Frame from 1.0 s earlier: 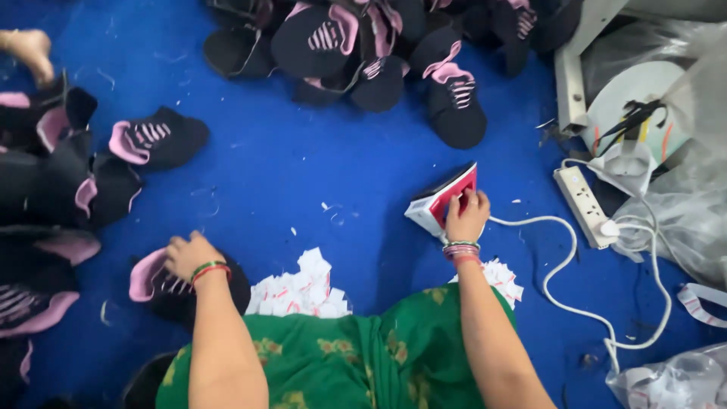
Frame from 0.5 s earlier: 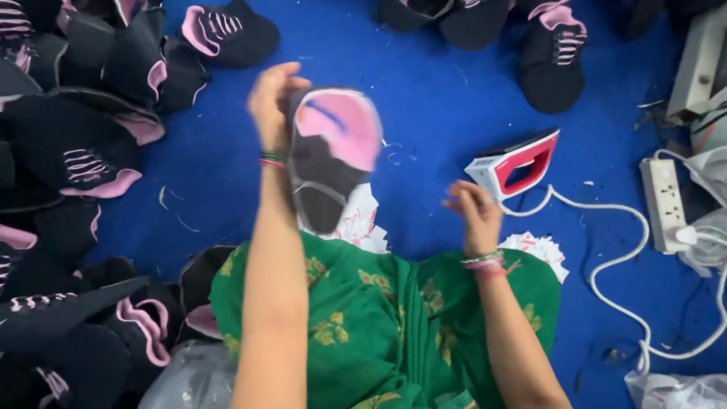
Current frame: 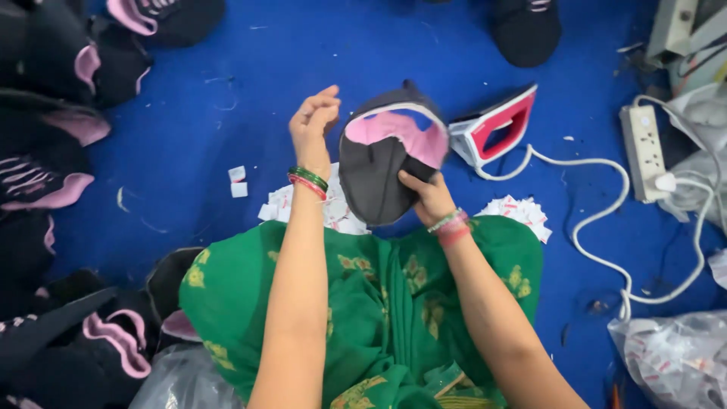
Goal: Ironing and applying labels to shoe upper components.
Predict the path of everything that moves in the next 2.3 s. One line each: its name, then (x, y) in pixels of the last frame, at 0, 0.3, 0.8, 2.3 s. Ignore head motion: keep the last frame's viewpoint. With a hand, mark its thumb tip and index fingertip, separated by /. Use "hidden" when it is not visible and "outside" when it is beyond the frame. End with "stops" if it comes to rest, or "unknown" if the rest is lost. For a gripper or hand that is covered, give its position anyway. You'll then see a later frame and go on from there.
black shoe upper with pink lining: (390, 157) (382, 138) (390, 138) (380, 151)
left hand: (329, 107)/(335, 103) (397, 174)/(400, 158) (398, 193)/(409, 169) (358, 147)/(359, 145)
right hand: (401, 175)/(399, 158) (418, 163)/(435, 146) (530, 201)/(538, 190) (376, 174)/(374, 156)

